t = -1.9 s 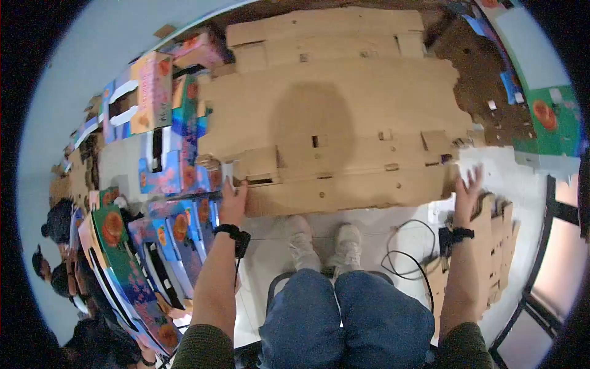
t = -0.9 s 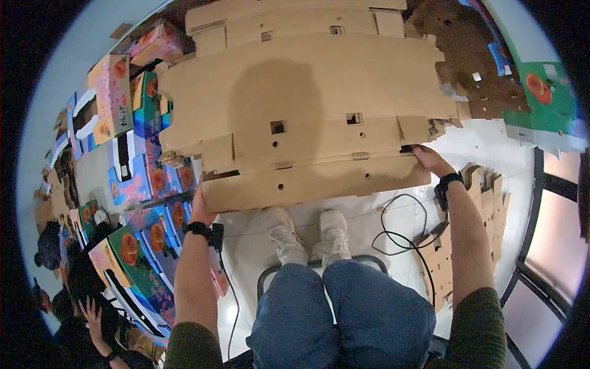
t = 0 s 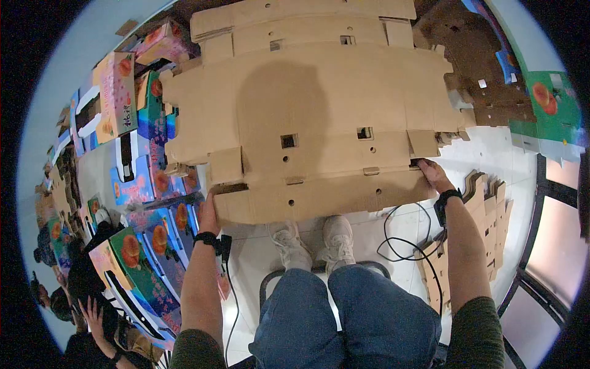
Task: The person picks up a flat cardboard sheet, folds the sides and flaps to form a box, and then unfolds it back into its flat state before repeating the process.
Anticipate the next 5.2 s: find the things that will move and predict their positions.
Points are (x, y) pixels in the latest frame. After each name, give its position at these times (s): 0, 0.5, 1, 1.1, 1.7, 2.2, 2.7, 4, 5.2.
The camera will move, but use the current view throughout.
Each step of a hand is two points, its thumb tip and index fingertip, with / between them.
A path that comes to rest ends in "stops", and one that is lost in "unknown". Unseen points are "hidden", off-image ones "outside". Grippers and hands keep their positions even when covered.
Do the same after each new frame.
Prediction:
flat brown cardboard sheet: (309, 106) (310, 113) (317, 289) stops
colorful peach-print cardboard box: (131, 281) (131, 281) (131, 281) (131, 281) (140, 280) (125, 349) outside outside outside
left hand: (211, 190)/(221, 188) (211, 199)/(219, 201) (133, 248)/(140, 233) (106, 313)/(119, 295) (180, 312)/(147, 306) outside outside outside outside
right hand: (417, 161)/(417, 160) (427, 161)/(424, 161) (480, 212)/(492, 167) (500, 251)/(513, 203) (497, 325)/(515, 298) unknown

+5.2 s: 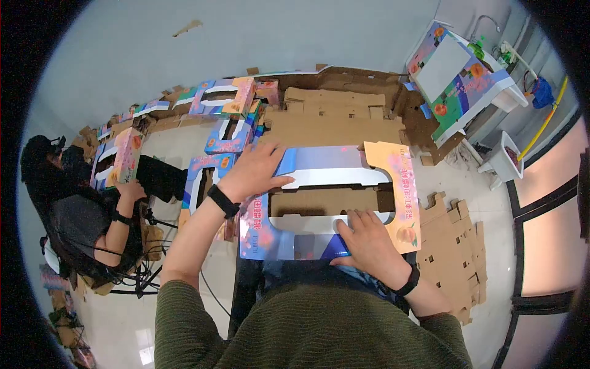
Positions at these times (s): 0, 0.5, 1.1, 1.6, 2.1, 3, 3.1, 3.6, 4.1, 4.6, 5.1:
colorful peach-print cardboard box: (330, 200) (326, 201) (328, 204) (327, 206) (327, 211) (340, 205) (343, 205) (347, 199) (347, 195) (340, 177) (343, 137)
left hand: (287, 177)/(285, 145) (246, 144)/(241, 126) (197, 169)/(202, 162) (197, 174)/(205, 171) (211, 178)/(215, 180) (274, 157)/(290, 151) (275, 139)/(298, 134) (271, 124)/(286, 103) (265, 146)/(267, 130) (171, 283)/(249, 207) (224, 106)/(222, 94)
right hand: (335, 262)/(343, 223) (335, 261)/(343, 223) (463, 222)/(460, 221) (456, 225)/(451, 223) (443, 238)/(440, 235) (403, 268)/(405, 252) (404, 278)/(406, 263) (410, 290)/(401, 282) (435, 281)/(420, 269) (479, 206)/(465, 184) (462, 129)/(451, 107)

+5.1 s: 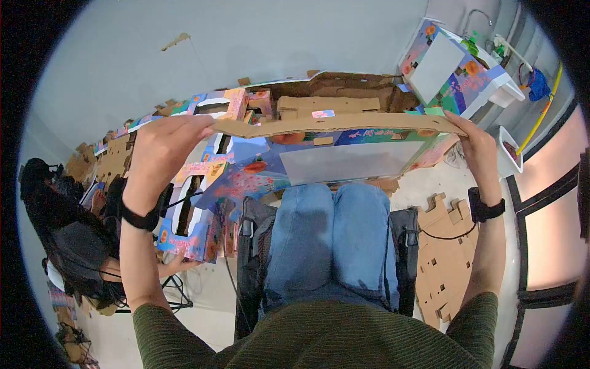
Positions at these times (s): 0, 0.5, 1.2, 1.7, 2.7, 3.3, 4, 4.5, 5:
colorful peach-print cardboard box: (336, 157) (342, 153) (376, 152) (385, 169) (400, 178) (392, 183) (384, 96) (332, 125) (332, 134)
left hand: (208, 133)/(205, 120) (240, 185)/(247, 156) (217, 203)/(253, 50) (246, 223)/(260, 198) (238, 241)/(243, 238) (289, 29)/(290, 29) (135, 119)/(129, 105) (272, 183)/(280, 165) (293, 170)/(297, 162)
right hand: (461, 136)/(449, 114) (469, 130)/(459, 113) (519, 139)/(517, 121) (537, 139)/(529, 115) (553, 139)/(551, 115) (541, 153)/(540, 129) (494, 76)/(491, 63) (397, 165)/(384, 155) (390, 182)/(387, 179)

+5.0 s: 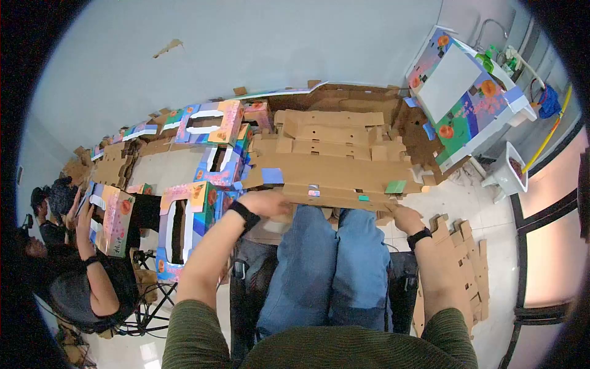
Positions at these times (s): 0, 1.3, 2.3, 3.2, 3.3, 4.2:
colorful peach-print cardboard box: (332, 168) (297, 163) (324, 196) stops
colorful peach-print cardboard box: (186, 229) (185, 233) (189, 208) (328, 273) (329, 278) (328, 267)
left hand: (287, 208)/(292, 197) (185, 270)/(195, 268) (171, 266)/(183, 258) (240, 297)/(216, 275) (278, 323)/(256, 297) (347, 324)/(358, 292)
right hand: (393, 216)/(390, 212) (354, 210)/(350, 196) (403, 263)/(396, 245) (363, 335)/(370, 309) (361, 335)/(369, 308) (361, 341)/(364, 321)

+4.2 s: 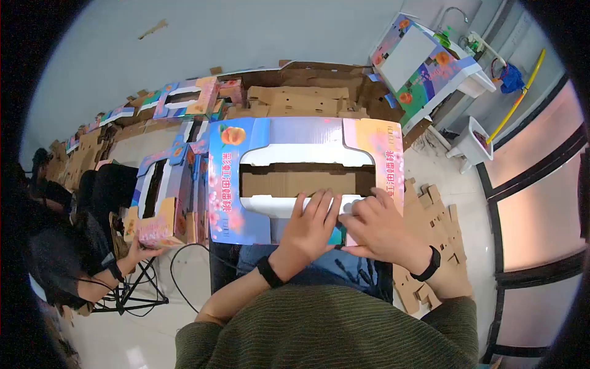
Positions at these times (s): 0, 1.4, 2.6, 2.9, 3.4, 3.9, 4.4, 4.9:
colorful peach-print cardboard box: (306, 181) (311, 187) (321, 186) (319, 187) (322, 186) (323, 186) (327, 183) (325, 193)
left hand: (331, 242)/(337, 196) (335, 251)/(341, 203) (343, 249)/(350, 205) (291, 259)/(293, 217) (288, 256)/(287, 230) (279, 214)/(284, 179) (274, 158)/(264, 127) (219, 113)/(212, 85)
right hand: (349, 249)/(348, 219) (366, 156)/(375, 128) (343, 267)/(347, 215) (329, 250)/(326, 210) (321, 251)/(313, 208) (321, 253)/(314, 209) (322, 253)/(314, 210) (342, 255)/(336, 207)

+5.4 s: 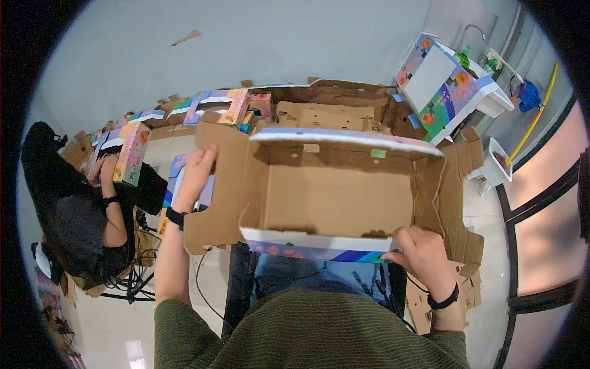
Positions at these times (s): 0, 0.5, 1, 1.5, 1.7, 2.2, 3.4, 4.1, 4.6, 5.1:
colorful peach-print cardboard box: (339, 196) (326, 202) (322, 204) (334, 199) (337, 197) (331, 198) (330, 198) (338, 123) (320, 171) (317, 162)
left hand: (215, 145)/(215, 158) (184, 168)/(185, 181) (199, 165)/(189, 184) (286, 168)/(289, 143) (289, 152)/(292, 124) (274, 159)/(264, 136) (240, 291)/(254, 278) (186, 87)/(196, 45) (133, 73)/(145, 70) outside
right hand: (387, 259)/(397, 238) (403, 279)/(395, 263) (416, 266)/(418, 242) (427, 212)/(420, 189) (410, 174)/(409, 151) (394, 165)/(401, 142) (424, 280)/(417, 266) (478, 88)/(466, 71) (478, 77)/(468, 70) (477, 76)/(471, 66)

